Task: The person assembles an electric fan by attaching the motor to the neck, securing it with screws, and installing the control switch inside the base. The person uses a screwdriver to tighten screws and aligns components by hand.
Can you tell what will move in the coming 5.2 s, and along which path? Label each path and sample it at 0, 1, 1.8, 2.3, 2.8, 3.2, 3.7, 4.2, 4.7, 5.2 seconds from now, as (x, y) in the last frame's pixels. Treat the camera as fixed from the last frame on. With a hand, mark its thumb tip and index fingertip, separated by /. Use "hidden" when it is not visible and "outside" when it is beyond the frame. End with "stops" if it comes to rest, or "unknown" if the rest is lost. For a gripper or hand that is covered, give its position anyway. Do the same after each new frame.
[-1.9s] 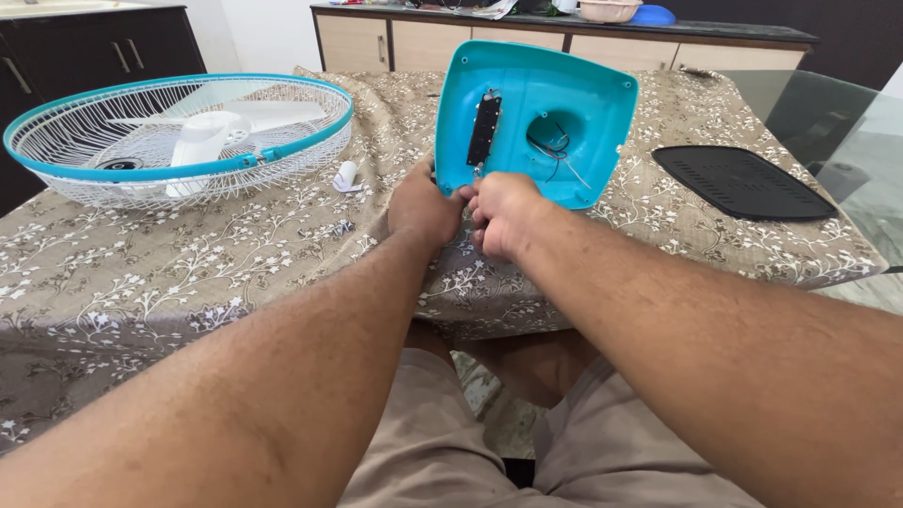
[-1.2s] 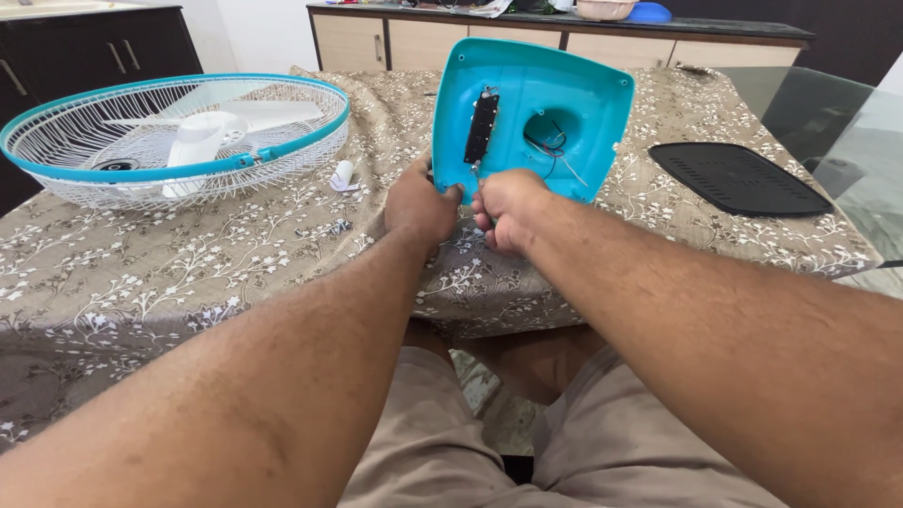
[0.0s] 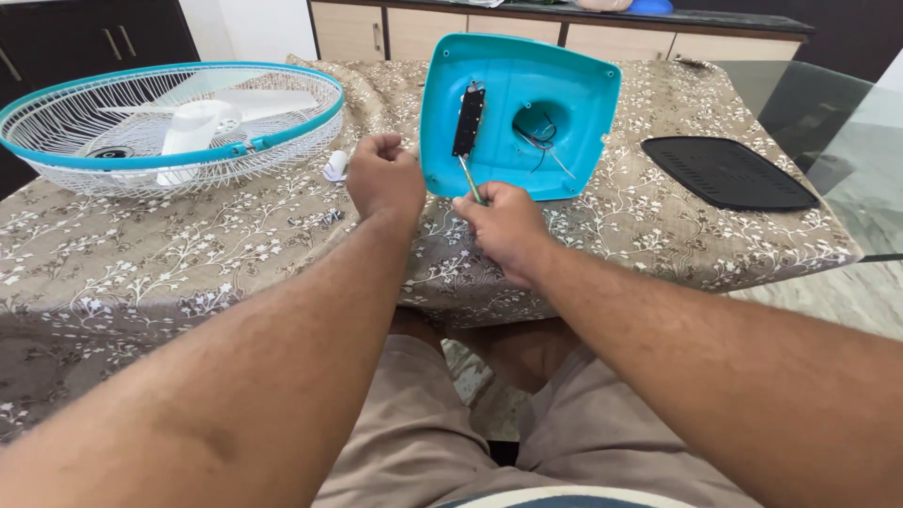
green-handled screwdriver: (474, 189) (486, 186) stops
left hand: (401, 155)/(397, 143) (298, 223)/(298, 223) (335, 215)/(335, 210) (309, 208)/(310, 208) (323, 225)/(312, 222) (333, 212)/(336, 203) (328, 211)/(320, 212) (337, 225)/(321, 224) (328, 225)/(322, 224) (318, 221)/(316, 220)
right hand: (453, 201)/(458, 210) (467, 200)/(476, 204) (471, 198)/(481, 202) stops

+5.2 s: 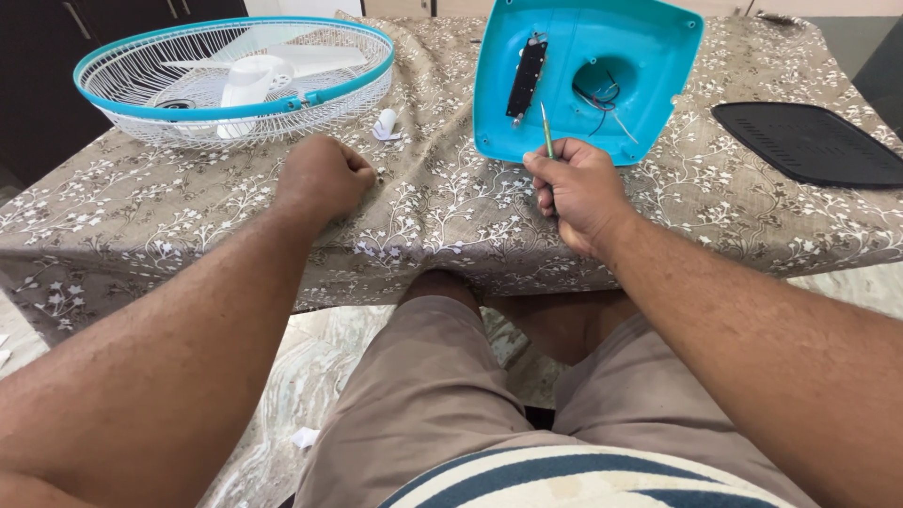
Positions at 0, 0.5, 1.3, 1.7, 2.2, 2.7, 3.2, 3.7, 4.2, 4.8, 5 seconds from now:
green-handled screwdriver: (549, 145) (551, 145) (551, 143) (551, 151) (548, 146) (569, 66) (571, 55) (568, 52) (552, 52) stops
small metal screw: hidden hidden hidden (473, 105) (493, 58) (526, 57) (527, 55) (526, 55) (526, 51) hidden hidden
left hand: (369, 177)/(367, 176) (344, 169)/(340, 169) (393, 157)/(377, 169) (476, 109)/(470, 113) (498, 60)/(490, 60) (518, 68)/(513, 59) (519, 69)/(516, 59) (527, 65)/(515, 56) (531, 56)/(512, 60) (532, 52)/(517, 52) (531, 53)/(519, 50)
right hand: (527, 157)/(536, 163) (530, 158)/(539, 163) (529, 155)/(538, 160) (528, 163)/(537, 167) (518, 151)/(525, 159) (535, 70)/(541, 67) (538, 51)/(539, 49) (537, 55)/(536, 54) (530, 58)/(528, 62) (531, 59)/(525, 67) (530, 61)/(527, 71)

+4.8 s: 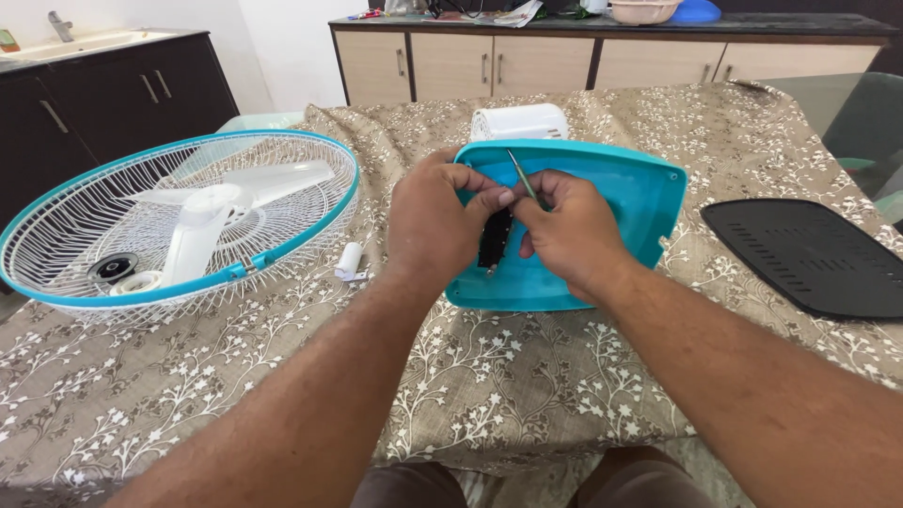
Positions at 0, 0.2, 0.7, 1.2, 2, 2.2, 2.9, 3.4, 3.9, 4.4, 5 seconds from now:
green-handled screwdriver: (529, 188) (527, 187) (528, 188) (529, 190) (527, 195) (527, 196) (532, 194) (527, 248) stops
right hand: (509, 198)/(503, 203) (508, 199)/(506, 207) (508, 200)/(506, 201) (506, 199)/(507, 204) (504, 200)/(503, 206) (504, 200)/(504, 206) (514, 207)/(514, 203) (523, 217)/(502, 230) (521, 222)/(501, 233) stops

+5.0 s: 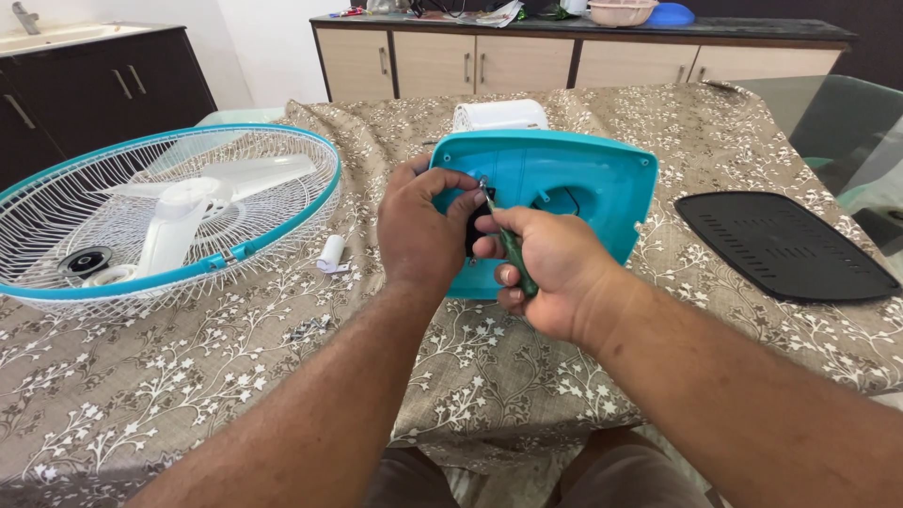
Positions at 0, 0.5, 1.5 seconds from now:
left hand: (479, 199)/(468, 187) (481, 195)/(472, 186) (475, 185)/(439, 161)

